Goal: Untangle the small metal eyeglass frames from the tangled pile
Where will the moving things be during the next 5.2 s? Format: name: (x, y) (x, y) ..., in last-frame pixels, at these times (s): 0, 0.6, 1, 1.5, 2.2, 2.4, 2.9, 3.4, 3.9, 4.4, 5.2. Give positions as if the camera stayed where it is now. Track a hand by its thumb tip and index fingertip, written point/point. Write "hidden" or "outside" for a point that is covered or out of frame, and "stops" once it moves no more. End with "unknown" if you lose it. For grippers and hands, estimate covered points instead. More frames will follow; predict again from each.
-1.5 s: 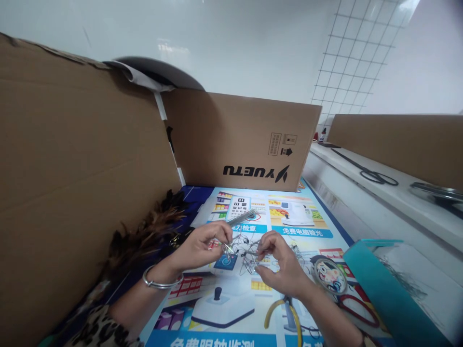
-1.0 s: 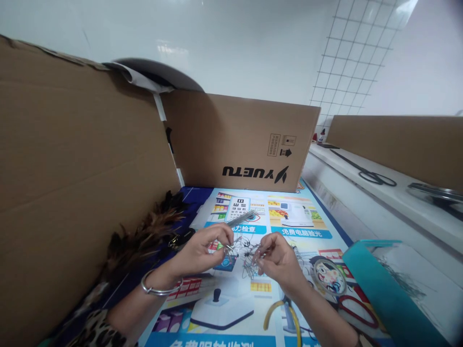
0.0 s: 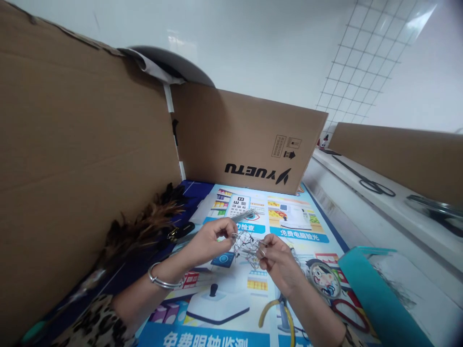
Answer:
tangled bunch of small silver metal wire pieces: (247, 246) (247, 245) (248, 247) (248, 247) (249, 247) (248, 247) (247, 249) (247, 250) (245, 257) stops
left hand: (230, 240)/(231, 240) (234, 240)/(232, 237) (234, 241)/(231, 238) (233, 240)/(232, 239) (235, 241)/(232, 241) (235, 241)/(231, 242) (232, 242)/(231, 242) (235, 246)/(233, 244) (233, 255)/(230, 253) stops
right hand: (263, 250)/(268, 244) (263, 251)/(268, 243) (264, 249)/(269, 243) (265, 249)/(269, 241) (264, 249)/(268, 242) (263, 251)/(267, 243) (262, 255)/(267, 247) (263, 255)/(266, 247) (259, 259)/(262, 253) stops

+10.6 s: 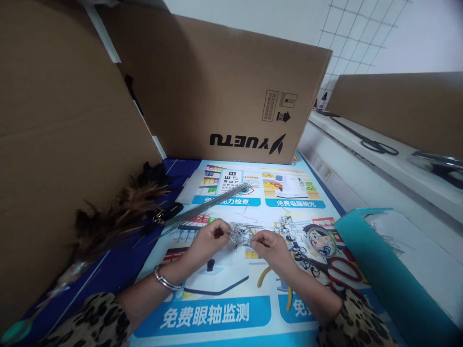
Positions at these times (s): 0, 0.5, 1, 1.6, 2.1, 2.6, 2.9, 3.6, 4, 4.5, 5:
right hand: (254, 243)/(253, 245) (259, 239)/(257, 238) (258, 242)/(254, 237) (259, 238)/(258, 239) (250, 245)/(252, 250) (255, 239)/(253, 245) (257, 239)/(256, 244) (259, 238)/(257, 236) (256, 240)/(256, 244) stops

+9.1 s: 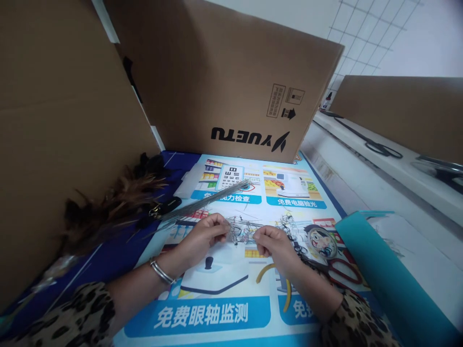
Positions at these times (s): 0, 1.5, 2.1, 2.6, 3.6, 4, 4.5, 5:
left hand: (231, 227)/(227, 228) (227, 230)/(223, 232) (227, 230)/(223, 232) (230, 239)/(226, 232) (231, 239)/(229, 244) (229, 241)/(226, 244) (228, 241)/(225, 244) (225, 243)/(220, 245)

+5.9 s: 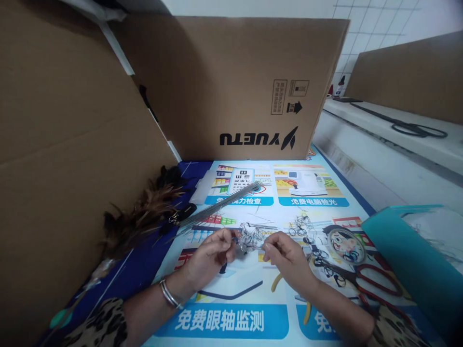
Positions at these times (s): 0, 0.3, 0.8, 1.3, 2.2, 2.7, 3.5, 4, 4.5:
left hand: (230, 245)/(226, 246) (230, 242)/(226, 246) (232, 235)/(230, 242) (233, 233)/(231, 239) (241, 251)/(241, 254) (233, 247)/(235, 252) (232, 248)/(238, 251) (234, 251)/(241, 256) (230, 252)/(237, 252)
right hand: (268, 245)/(268, 251) (268, 243)/(268, 249) (269, 237)/(270, 245) (269, 235)/(270, 243) (270, 234)/(270, 241) (270, 235)/(269, 244) (266, 239)/(267, 247) (264, 241)/(265, 248) (268, 237)/(269, 246)

